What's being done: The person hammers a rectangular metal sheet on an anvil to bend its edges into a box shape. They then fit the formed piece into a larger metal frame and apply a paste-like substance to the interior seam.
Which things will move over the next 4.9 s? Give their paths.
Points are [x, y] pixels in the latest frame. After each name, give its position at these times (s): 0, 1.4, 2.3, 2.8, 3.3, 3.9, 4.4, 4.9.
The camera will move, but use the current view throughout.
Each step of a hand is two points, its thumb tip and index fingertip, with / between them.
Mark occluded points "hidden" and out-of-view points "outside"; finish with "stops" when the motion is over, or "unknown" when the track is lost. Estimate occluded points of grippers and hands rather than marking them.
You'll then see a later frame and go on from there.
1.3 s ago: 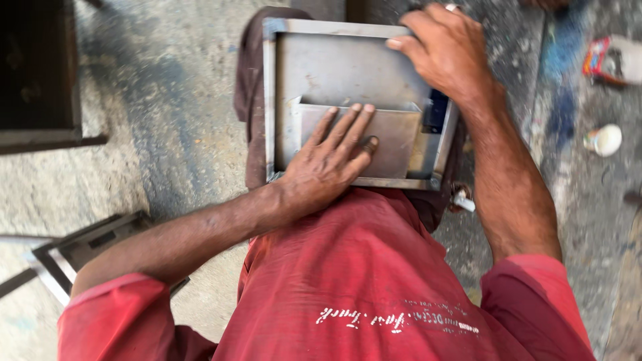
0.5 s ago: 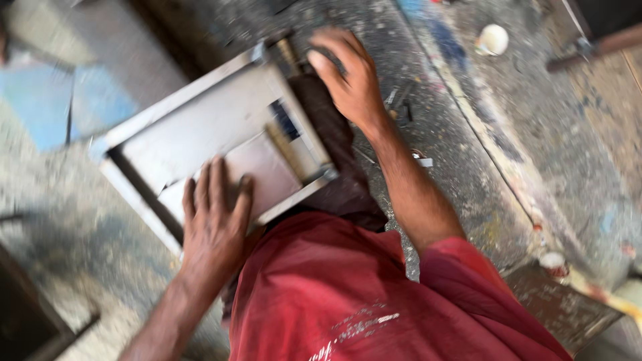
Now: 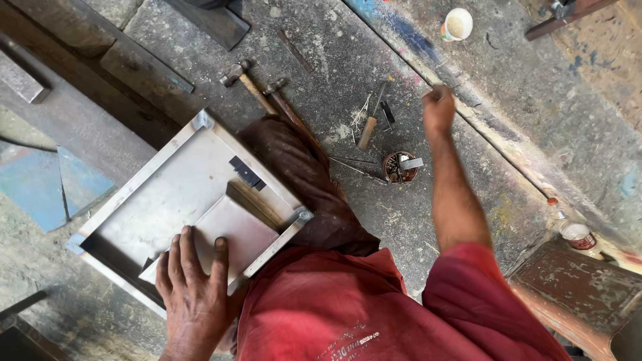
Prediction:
square metal tray frame: [191, 216] [197, 208] [193, 207] [193, 210] [198, 204] [193, 200] stops
bent rectangular metal sheet: [213, 244] [219, 234] [218, 233] [217, 231] [220, 223] stops
white cup of paste: [456, 25] [459, 24] outside hidden hidden [193, 142] [190, 152] [162, 185]
thin applicator stick: hidden hidden hidden hidden hidden [234, 130] [222, 133] [187, 163]
left hand: [250, 279]/[221, 238] [255, 266]/[228, 227] [257, 265]/[229, 225] [258, 263]/[231, 220] [244, 247]/[230, 215] stops
right hand: [424, 94]/[428, 86] [440, 36]/[479, 9] outside outside outside [232, 157]/[191, 102] [238, 155]/[175, 127] [212, 176]/[144, 172]

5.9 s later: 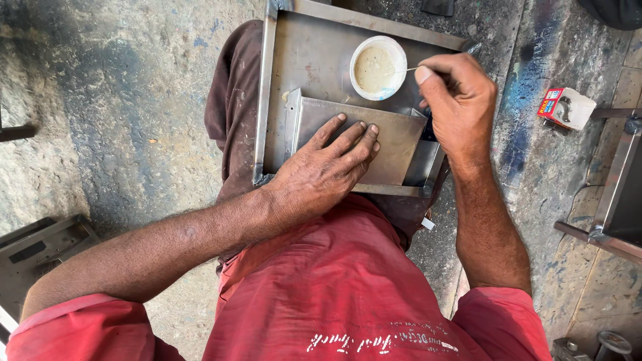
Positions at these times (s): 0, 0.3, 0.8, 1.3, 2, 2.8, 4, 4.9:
square metal tray frame: [359, 102] [359, 102] [359, 101] [360, 99] [356, 99] [350, 103] [346, 108] [345, 109]
bent rectangular metal sheet: [357, 141] [356, 141] [357, 140] [357, 140] [349, 147] [343, 145] [340, 143] [337, 143]
thin applicator stick: [407, 69] [402, 59] [396, 52] [397, 52] [557, 209] hidden [502, 193] [414, 176]
left hand: [348, 180]/[373, 143] [349, 178]/[373, 143] [352, 178]/[374, 144] [351, 178]/[373, 146] [345, 186]/[373, 146] [335, 199]/[367, 150] [341, 198]/[360, 147] [339, 201]/[360, 148]
right hand: [422, 73]/[421, 68] [416, 60]/[416, 56] [410, 54]/[410, 48] [411, 53]/[412, 51] [574, 214]/[594, 209] [504, 285]/[501, 289] [517, 190]/[527, 186] [417, 180]/[422, 175]

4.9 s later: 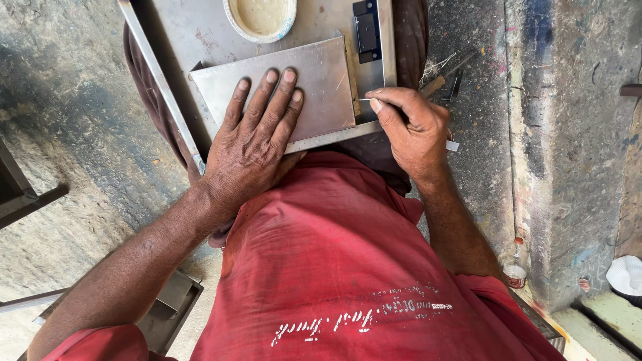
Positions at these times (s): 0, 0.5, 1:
right hand: [376, 103]/[377, 95] [368, 105]/[367, 97] [366, 109]/[364, 103]

